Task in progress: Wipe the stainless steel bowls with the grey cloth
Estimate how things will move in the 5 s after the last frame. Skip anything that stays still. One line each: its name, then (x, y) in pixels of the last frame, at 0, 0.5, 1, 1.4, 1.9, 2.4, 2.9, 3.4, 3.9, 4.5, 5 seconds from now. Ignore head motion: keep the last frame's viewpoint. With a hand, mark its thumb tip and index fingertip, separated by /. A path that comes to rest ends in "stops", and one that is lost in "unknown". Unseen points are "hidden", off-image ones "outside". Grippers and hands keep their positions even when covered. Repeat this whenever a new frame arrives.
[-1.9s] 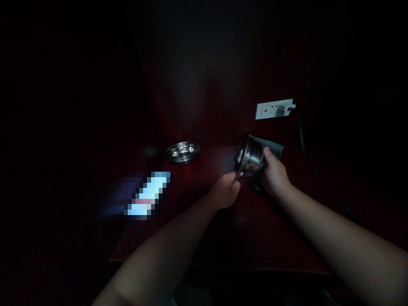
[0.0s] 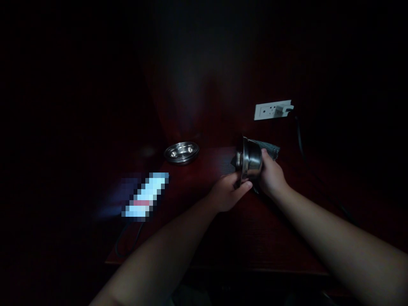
stainless steel bowl: (251, 159) (240, 154) (227, 153) (237, 155) (245, 160) (251, 159) (236, 152) (235, 156) (244, 160) (239, 159) (227, 154)
grey cloth: (268, 152) (262, 156) (251, 160) (254, 151) (254, 154) (252, 155) (250, 155) (244, 157) (255, 153) (253, 162) (240, 163)
left hand: (251, 184)/(255, 176) (245, 174)/(252, 166) (241, 175)/(241, 160) (239, 179)/(247, 168) (243, 187)/(258, 180) (243, 186)/(257, 181) (240, 177)/(253, 172) (243, 181)/(253, 173) (239, 185)/(253, 181) (240, 183)/(252, 176) (240, 176)/(243, 168)
right hand: (261, 148)/(253, 153) (258, 150)/(250, 151) (253, 158)/(243, 158) (265, 162)/(245, 152) (258, 155)/(253, 138) unknown

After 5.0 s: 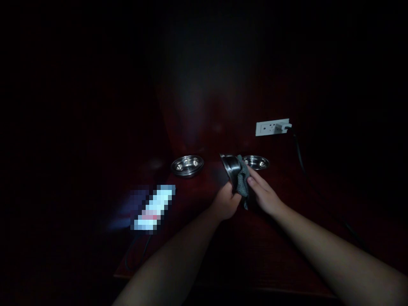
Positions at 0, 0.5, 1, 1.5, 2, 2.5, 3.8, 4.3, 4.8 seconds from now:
stainless steel bowl: (231, 169) (236, 171) (243, 174) (242, 176) (232, 173) (235, 172) (229, 170) (231, 171) (242, 179)
grey cloth: (243, 178) (244, 177) (252, 172) (256, 181) (245, 185) (243, 176) (247, 184) (241, 175) (250, 172)
left hand: (244, 191)/(246, 183) (244, 197)/(253, 190) (244, 199)/(255, 195) (245, 200)/(254, 187) (243, 192)/(247, 180) (243, 194)/(252, 185) (246, 196)/(251, 178) (240, 193)/(250, 182) (239, 201)/(253, 197)
right hand: (247, 178)/(240, 162) (245, 180)/(243, 159) (255, 170)/(250, 156) (253, 167)/(247, 164) (245, 173)/(239, 166) (243, 179)/(244, 159) (248, 172)/(237, 172) (244, 179)/(244, 158) (254, 170)/(248, 156)

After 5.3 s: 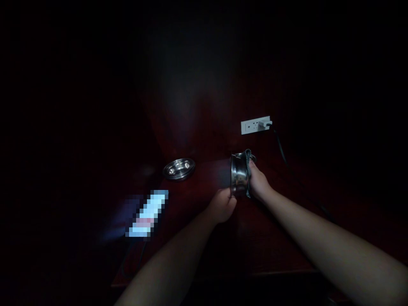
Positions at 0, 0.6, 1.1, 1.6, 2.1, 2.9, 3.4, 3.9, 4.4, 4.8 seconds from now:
stainless steel bowl: (239, 173) (236, 173) (235, 171) (223, 171) (228, 171) (237, 169) stops
grey cloth: (249, 168) (245, 190) (250, 193) (257, 181) (252, 175) (258, 174) (255, 178) (256, 180) (265, 181) (268, 183)
stainless steel bowl: (245, 159) (245, 159) (245, 159) (245, 159) (245, 160) (251, 154) (243, 161) (239, 164) (240, 166) (242, 165)
left hand: (235, 198)/(247, 191) (232, 195)/(244, 189) (240, 193)/(242, 191) (226, 184)/(225, 184) (227, 184)/(227, 182) (236, 180)/(239, 179) (241, 183)/(235, 168) (234, 176)/(238, 175) (235, 175)/(238, 176) (239, 179)/(239, 176)
right hand: (248, 159)/(242, 159) (238, 167)/(237, 165) (238, 170)/(240, 176) (255, 171)/(254, 165) (250, 167)/(248, 163) (257, 162)/(254, 161) (250, 169)/(247, 169) (249, 172)/(246, 169) (257, 173)/(258, 174) (256, 170)/(256, 177)

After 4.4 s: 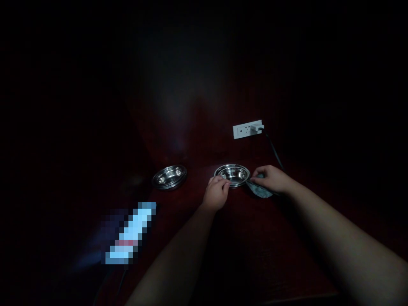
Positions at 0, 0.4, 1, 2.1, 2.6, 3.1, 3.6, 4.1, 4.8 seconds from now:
stainless steel bowl: (231, 180) (231, 177) (233, 171) hidden hidden hidden hidden hidden hidden
grey cloth: (259, 188) (262, 191) (259, 176) (251, 190) (242, 180) (246, 177) (249, 177) (241, 180) (229, 191)
stainless steel bowl: (170, 176) (170, 176) (170, 176) hidden (175, 174) (214, 172) (223, 194) (226, 204) (231, 214)
stainless steel bowl: (232, 174) (234, 172) (235, 167) stops
left hand: (228, 183)/(231, 184) (232, 187)/(232, 183) (235, 179)/(238, 175) unknown
right hand: (250, 180)/(252, 181) (249, 177)/(250, 184) (253, 174)/(255, 168) (250, 175)/(246, 178) (244, 173)/(240, 174) (249, 174)/(250, 167) (252, 168)/(251, 167) (244, 169)/(243, 167) (234, 179)/(229, 174)

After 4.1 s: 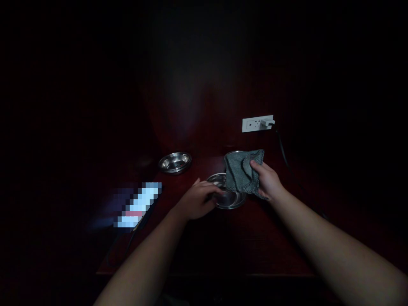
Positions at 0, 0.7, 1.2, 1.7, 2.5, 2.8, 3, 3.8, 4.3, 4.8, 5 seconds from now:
grey cloth: (243, 172) (230, 180) (234, 177) (245, 159) (235, 167) (230, 169) (229, 172) (220, 189) (226, 179) (228, 179) (229, 184)
stainless steel bowl: (226, 191) (229, 200) (229, 200) (224, 192) (227, 186) (225, 183) (221, 180) (228, 181) (229, 183) stops
left hand: (215, 200)/(224, 194) (219, 176)/(218, 174) (218, 170)/(218, 167) (212, 182)/(207, 180) (213, 177)/(226, 181) (214, 180)/(226, 178) (214, 183)/(219, 173) (213, 172)/(223, 171) (219, 183)/(227, 179) (218, 187)/(222, 179) (219, 188)/(222, 177)
right hand: (248, 162)/(247, 159) (237, 169)/(233, 165) (238, 174)/(234, 167) (249, 169)/(244, 158) (238, 178)/(231, 165) (238, 184)/(227, 167) (238, 188)/(224, 170) (223, 200)/(212, 187) (231, 192)/(216, 178) (232, 185)/(226, 179) (232, 191)/(227, 183)

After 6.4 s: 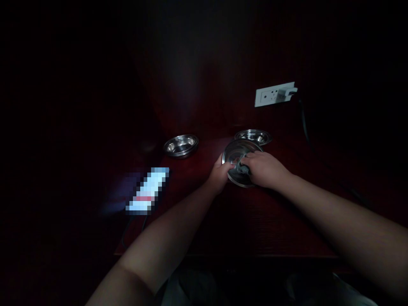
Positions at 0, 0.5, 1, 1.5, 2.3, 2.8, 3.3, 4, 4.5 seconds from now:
grey cloth: (243, 167) (239, 177) (239, 175) (240, 166) (241, 173) (241, 174) (242, 175) (238, 161) (240, 167)
left hand: (235, 166)/(234, 151) (231, 162)/(233, 155) (227, 153)/(233, 150) (230, 154)/(234, 148) stops
right hand: (249, 170)/(241, 167) (243, 188)/(235, 180) (244, 180)/(227, 173) (250, 173)/(230, 162) (251, 180)/(240, 177) (246, 182)/(238, 180) (246, 181)/(236, 179) (249, 165)/(233, 160) (249, 173)/(240, 171)

